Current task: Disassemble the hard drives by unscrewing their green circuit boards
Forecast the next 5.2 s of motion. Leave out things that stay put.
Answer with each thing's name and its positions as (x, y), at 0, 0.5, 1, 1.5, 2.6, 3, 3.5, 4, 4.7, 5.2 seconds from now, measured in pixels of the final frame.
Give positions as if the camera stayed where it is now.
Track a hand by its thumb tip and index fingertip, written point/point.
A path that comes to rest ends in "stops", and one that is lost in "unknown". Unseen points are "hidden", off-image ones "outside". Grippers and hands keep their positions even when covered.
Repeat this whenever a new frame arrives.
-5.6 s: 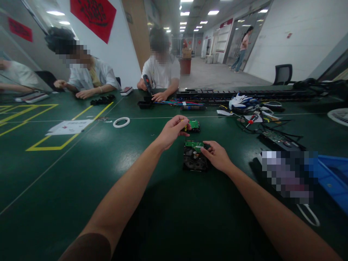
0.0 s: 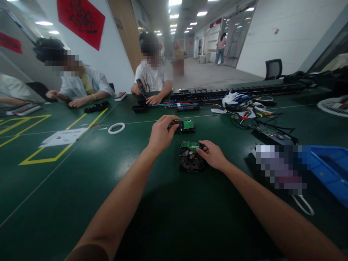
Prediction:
left hand: (177, 124)/(180, 119) (180, 125)/(180, 121) (177, 124)/(180, 118) (181, 125)/(179, 120) (185, 120)/(181, 120) (181, 124)/(179, 125) (175, 122)/(177, 121) (182, 126)/(175, 121) (178, 123)/(177, 121) (178, 123)/(182, 119)

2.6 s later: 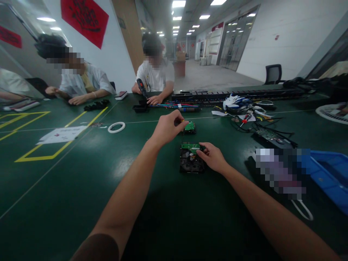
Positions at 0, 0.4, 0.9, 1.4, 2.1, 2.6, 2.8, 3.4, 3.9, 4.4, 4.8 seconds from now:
small yellow and black screwdriver: (179, 122) (175, 124) (170, 124) (173, 125) (174, 126) (174, 125) (175, 125) (176, 126) (175, 126) (175, 124) (177, 123)
left hand: (187, 121)/(183, 122) (183, 126)/(181, 126) (177, 123)/(178, 122) (183, 127)/(177, 122) (180, 124)/(179, 122) (179, 124)/(184, 120) (182, 125)/(185, 120) stops

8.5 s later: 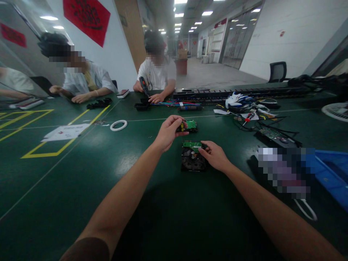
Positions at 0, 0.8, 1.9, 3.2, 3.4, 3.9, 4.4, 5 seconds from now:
right hand: (199, 148)/(200, 142) (198, 152)/(201, 141) (200, 153)/(200, 142) (200, 153)/(200, 142) (200, 152)/(200, 141) (202, 148)/(202, 139) (228, 135)/(227, 141) (214, 136)/(215, 143)

